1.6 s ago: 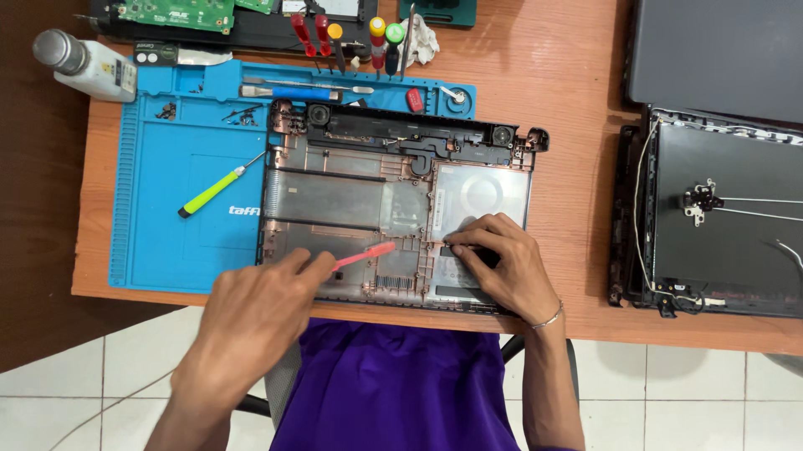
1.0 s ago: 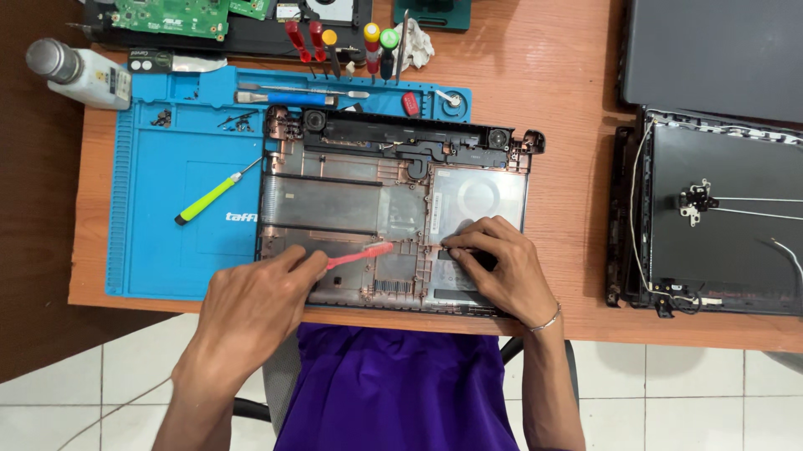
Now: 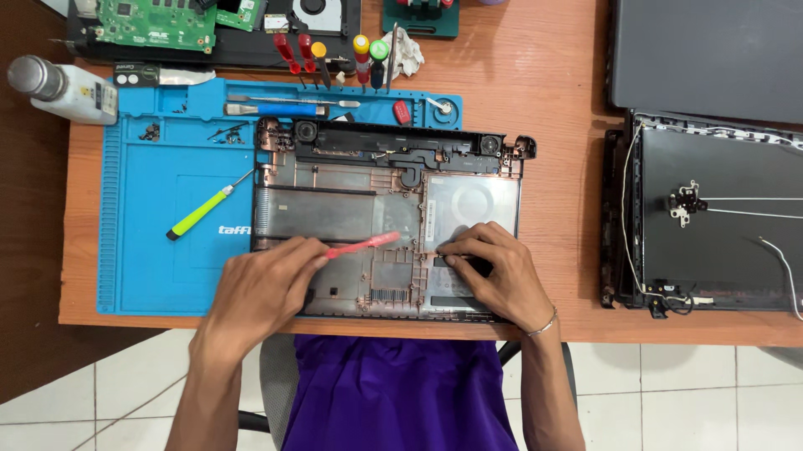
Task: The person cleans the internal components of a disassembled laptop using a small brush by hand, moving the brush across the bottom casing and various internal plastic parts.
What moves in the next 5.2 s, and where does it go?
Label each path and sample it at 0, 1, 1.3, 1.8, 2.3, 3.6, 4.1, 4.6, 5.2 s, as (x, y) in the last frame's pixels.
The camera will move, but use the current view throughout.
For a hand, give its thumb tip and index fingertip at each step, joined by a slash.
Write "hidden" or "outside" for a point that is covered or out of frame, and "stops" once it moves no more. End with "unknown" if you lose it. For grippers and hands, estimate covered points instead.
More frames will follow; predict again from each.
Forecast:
pink toothbrush: (355, 247) (338, 233) (335, 211) (342, 212) (353, 203) (363, 252) (359, 267) (359, 279) (299, 306)
left hand: (321, 262)/(316, 259) (307, 242)/(290, 247) (302, 221)/(286, 223) (311, 211)/(295, 213) (324, 210)/(310, 212) (333, 259)/(324, 259) (328, 275)/(318, 275) (333, 288)/(319, 290) (270, 324)/(265, 326)

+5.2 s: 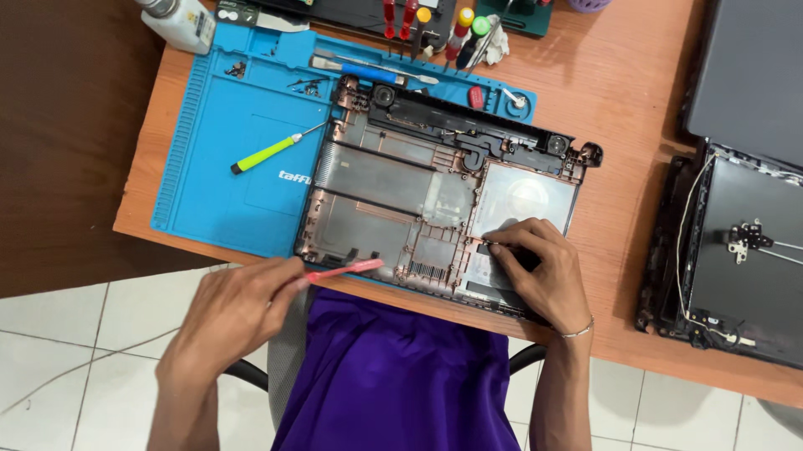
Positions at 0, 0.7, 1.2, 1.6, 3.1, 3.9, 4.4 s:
pink toothbrush: (334, 272) (302, 274) (285, 267) (304, 265) (289, 245) (303, 240) (275, 226)
left hand: (304, 283)/(297, 284) (266, 293)/(265, 283) (264, 282)/(263, 266) (270, 274)/(265, 271) (262, 239)/(254, 247) (277, 235)/(266, 235) (249, 223)/(245, 225)
right hand: (494, 249)/(489, 235) (497, 243)/(493, 230) (497, 244)/(493, 229) (497, 243)/(494, 228) (376, 284)/(380, 235) (380, 293)/(400, 209) (380, 292)/(401, 208)

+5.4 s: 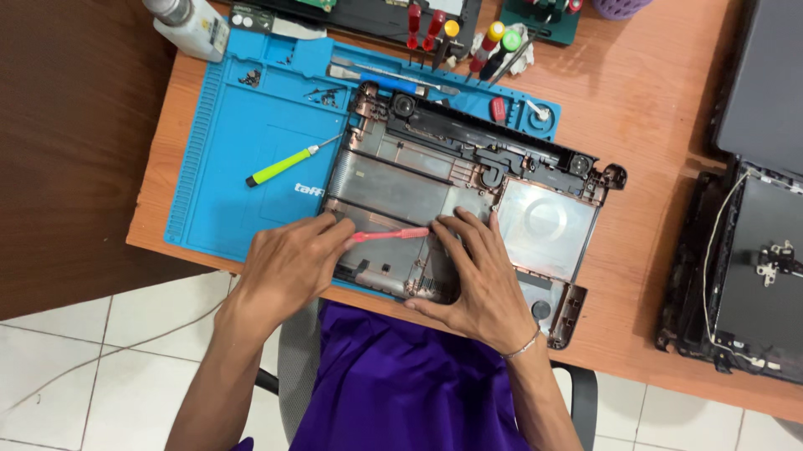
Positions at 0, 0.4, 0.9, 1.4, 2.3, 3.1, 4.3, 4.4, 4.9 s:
pink toothbrush: (376, 236) (320, 228) (301, 230) (296, 225) (297, 219) (293, 239) (289, 237) (293, 228) (281, 252)
left hand: (345, 240)/(339, 236) (290, 236)/(280, 237) (269, 242)/(258, 242) (254, 242)/(251, 244) (256, 231)/(255, 236) (246, 257)/(255, 250) (256, 257)/(252, 244) (258, 251)/(254, 240) (249, 269)/(243, 264)
right hand: (405, 306)/(437, 221) (404, 305)/(435, 222) (384, 307)/(406, 219) (385, 300)/(401, 222) stops

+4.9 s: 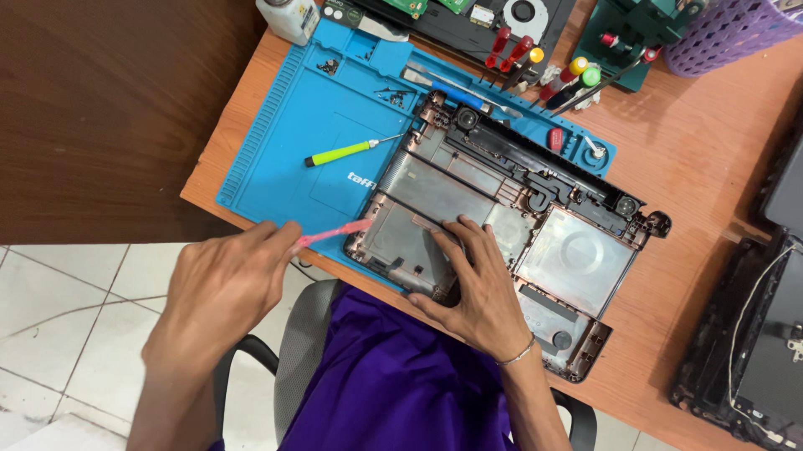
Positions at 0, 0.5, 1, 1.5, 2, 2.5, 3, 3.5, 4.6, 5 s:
pink toothbrush: (321, 236) (308, 253) (315, 253) (321, 252) (322, 255) (324, 254) (327, 253) (327, 250) (305, 246) (308, 245)
left hand: (290, 246)/(283, 239) (287, 252)/(277, 257) (294, 249)/(286, 252) (271, 252)/(294, 247) (270, 258)/(290, 249) (282, 255)/(294, 250) (288, 257)/(293, 256) (296, 249)/(291, 254) (279, 239)/(267, 243) (282, 241)/(276, 247)

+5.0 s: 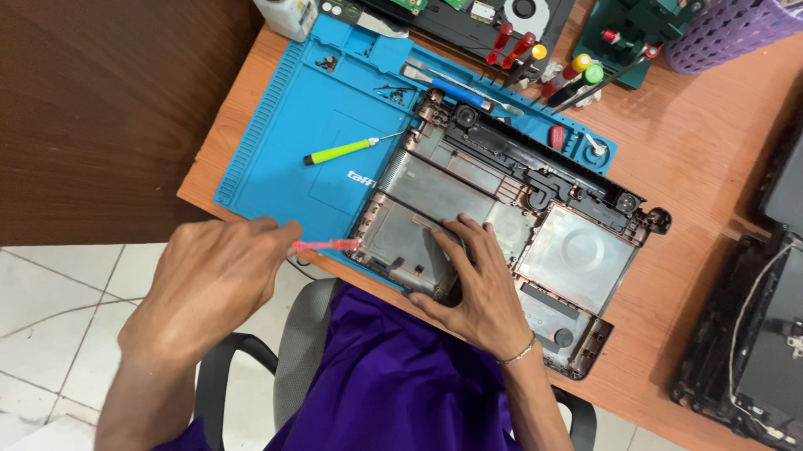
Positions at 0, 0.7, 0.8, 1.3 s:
pink toothbrush: (307, 246) (317, 179) (307, 165) (306, 142)
left hand: (281, 242)/(275, 248) (305, 201)/(300, 193) (299, 192)/(294, 189) (300, 167)/(293, 162)
right hand: (410, 298)/(435, 229) (427, 295)/(453, 235) (459, 289)/(484, 241) (594, 296)/(644, 274)

